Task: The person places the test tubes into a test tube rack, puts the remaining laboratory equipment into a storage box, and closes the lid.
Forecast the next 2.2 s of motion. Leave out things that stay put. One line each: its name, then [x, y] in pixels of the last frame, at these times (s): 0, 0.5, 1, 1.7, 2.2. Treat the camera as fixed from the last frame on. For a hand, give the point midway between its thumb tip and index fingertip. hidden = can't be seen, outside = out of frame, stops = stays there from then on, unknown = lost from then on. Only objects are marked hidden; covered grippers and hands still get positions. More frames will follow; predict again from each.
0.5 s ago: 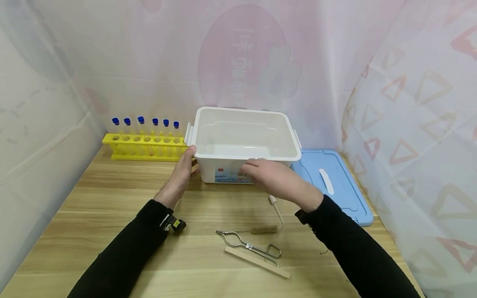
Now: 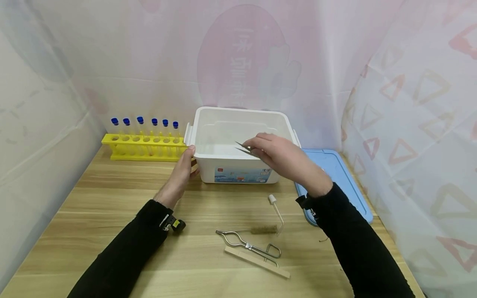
metal tweezers: [250, 151] [251, 139] [248, 142] [242, 146] [242, 152]
right hand: [242, 152] [243, 140] [239, 141] [233, 146] [236, 152]

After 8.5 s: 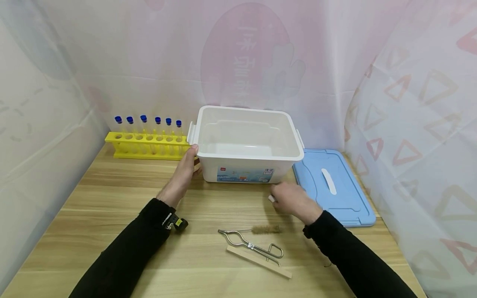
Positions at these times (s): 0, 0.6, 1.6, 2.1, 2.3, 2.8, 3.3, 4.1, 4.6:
bent glass tube with white stopper: [274, 201] [269, 196] [263, 171] [256, 153] [252, 149] [241, 140] [232, 138] [227, 139] [226, 148]
right hand: [270, 200] [261, 192] [259, 170] [253, 154] [248, 149] [236, 140] [226, 139] [217, 138] [217, 148]

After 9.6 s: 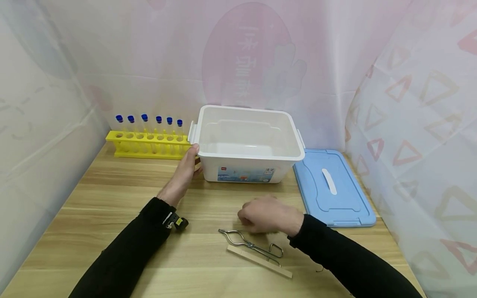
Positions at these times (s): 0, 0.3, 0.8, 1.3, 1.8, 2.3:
wire test tube brush: [250, 229] [249, 229] [243, 217] [243, 204] [243, 183] [245, 173]
right hand: [244, 227] [247, 227] [243, 216] [243, 205] [242, 188] [243, 177]

